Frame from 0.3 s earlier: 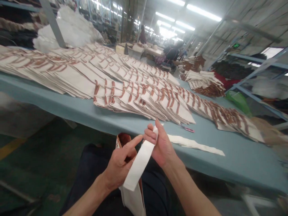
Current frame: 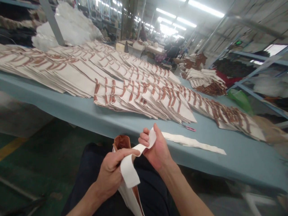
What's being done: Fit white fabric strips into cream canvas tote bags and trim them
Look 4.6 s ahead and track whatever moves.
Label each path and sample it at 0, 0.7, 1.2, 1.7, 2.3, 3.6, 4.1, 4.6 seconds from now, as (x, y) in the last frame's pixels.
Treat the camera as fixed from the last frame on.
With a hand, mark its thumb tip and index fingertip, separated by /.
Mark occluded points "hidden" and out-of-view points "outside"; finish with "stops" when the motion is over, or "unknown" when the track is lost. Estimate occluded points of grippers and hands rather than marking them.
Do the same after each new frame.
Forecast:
white fabric strip: (135, 152) (132, 156) (136, 160) (127, 151) (132, 149) (143, 150) (139, 152) (137, 151)
cream canvas tote bag with brown lining: (128, 183) (132, 188) (130, 190) (129, 189) (131, 187) (129, 187) stops
left hand: (134, 155)/(140, 155) (144, 161)/(144, 173) (149, 173)/(143, 192) (136, 149)/(139, 160) (134, 140)/(137, 148) (141, 167)/(138, 170) (139, 164)/(135, 175) (136, 163)/(136, 172)
right hand: (152, 120)/(147, 132) (150, 152)/(143, 159) (134, 159)/(132, 171) (137, 156)/(132, 154) (141, 149)/(145, 164) (144, 132)/(142, 138) (138, 136)/(136, 142) (134, 144)/(133, 145)

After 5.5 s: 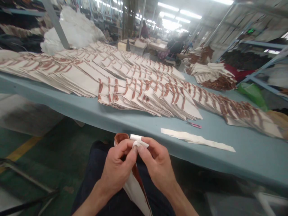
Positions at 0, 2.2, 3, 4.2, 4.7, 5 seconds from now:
white fabric strip: (139, 142) (135, 146) (133, 161) (151, 143) (151, 145) (148, 146)
cream canvas tote bag with brown lining: (134, 180) (127, 155) (126, 175) hidden hidden (124, 159)
left hand: (138, 148)/(140, 153) (140, 162)/(145, 168) (137, 170)/(138, 182) unknown
right hand: (138, 148)/(131, 141) (143, 142)/(137, 158) (143, 155)/(132, 169) (148, 128)/(139, 139) (148, 131)/(142, 146) (148, 138)/(142, 141)

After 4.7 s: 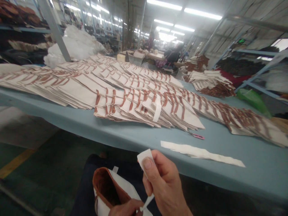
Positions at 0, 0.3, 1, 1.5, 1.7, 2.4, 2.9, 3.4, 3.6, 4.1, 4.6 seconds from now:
white fabric strip: (148, 174) (145, 175) (132, 201) outside outside (140, 186) (139, 187) (135, 187) (134, 184) (132, 185) (130, 183)
cream canvas tote bag with brown lining: hidden (115, 196) outside outside outside (118, 196) (118, 200) (115, 204) (115, 200) (115, 201) (115, 198)
right hand: (144, 157)/(139, 173) (144, 164)/(137, 168) (130, 188)/(128, 206) (120, 202)/outside (123, 198)/outside (136, 177)/(136, 185) (133, 177)/(137, 186) (131, 177)/(135, 186) (130, 176)/(133, 184) (127, 178)/(131, 185) (127, 179)/(130, 184)

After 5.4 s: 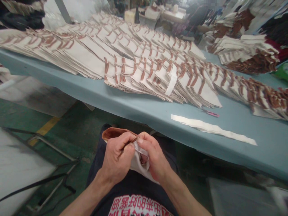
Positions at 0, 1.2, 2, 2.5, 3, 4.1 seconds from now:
white fabric strip: (140, 151) (143, 159) (146, 187) (143, 182) (141, 182) (143, 179)
cream canvas tote bag with brown lining: (133, 155) (130, 156) (134, 163) (137, 161) (137, 160) (136, 159)
left hand: (132, 144)/(137, 153) (137, 136)/(131, 145) (142, 155)/(139, 166) (135, 145)/(139, 151) (136, 151)/(137, 156) (136, 150)/(140, 160)
right hand: (136, 139)/(141, 147) (138, 157)/(141, 162) (129, 172)/(137, 146) (138, 154)/(154, 155) (139, 157)/(151, 161) (146, 142)/(145, 148)

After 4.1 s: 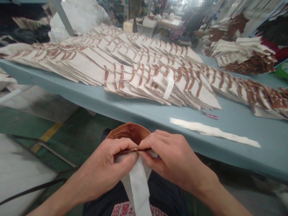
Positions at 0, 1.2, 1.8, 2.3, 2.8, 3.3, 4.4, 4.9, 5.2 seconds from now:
white fabric strip: (140, 185) (134, 196) (133, 189) (138, 190) (138, 193) (144, 196) (154, 194) (141, 185) (142, 189)
cream canvas tote bag with brown lining: (134, 164) (129, 169) (130, 167) (133, 167) (133, 168) (136, 169) (138, 168) (133, 163) (132, 165)
left hand: (134, 155)/(138, 166) (134, 172)/(127, 181) (132, 158)/(134, 167) (131, 155)/(132, 163) (133, 168)/(142, 165) (133, 168)/(149, 158) (146, 152)/(140, 167) (137, 144)/(130, 158) (139, 148)/(128, 163)
right hand: (142, 147)/(142, 153) (147, 164)/(147, 168) (144, 158)/(145, 163) (142, 162)/(145, 163) (141, 165)/(145, 169) (149, 160)/(148, 166) (148, 158)/(157, 169) (143, 154)/(148, 164) (144, 157)/(146, 165)

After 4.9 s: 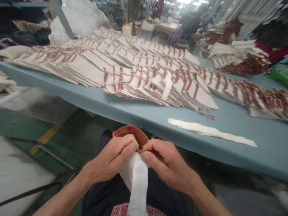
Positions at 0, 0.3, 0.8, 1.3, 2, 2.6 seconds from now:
white fabric strip: (140, 183) (141, 187) (146, 186) (144, 179) (144, 184) (143, 193)
cream canvas tote bag with brown lining: (131, 162) (131, 164) (140, 160) (142, 155) (134, 161) (136, 159)
left hand: (136, 144)/(129, 158) (137, 147)/(127, 162) (152, 150)/(133, 162) (148, 147)/(134, 159) (147, 152)/(133, 164) (137, 163)/(129, 177)
right hand: (141, 153)/(146, 162) (143, 156)/(144, 164) (145, 153)/(153, 160) (154, 150)/(153, 161) (144, 150)/(150, 162) (153, 165)/(150, 176)

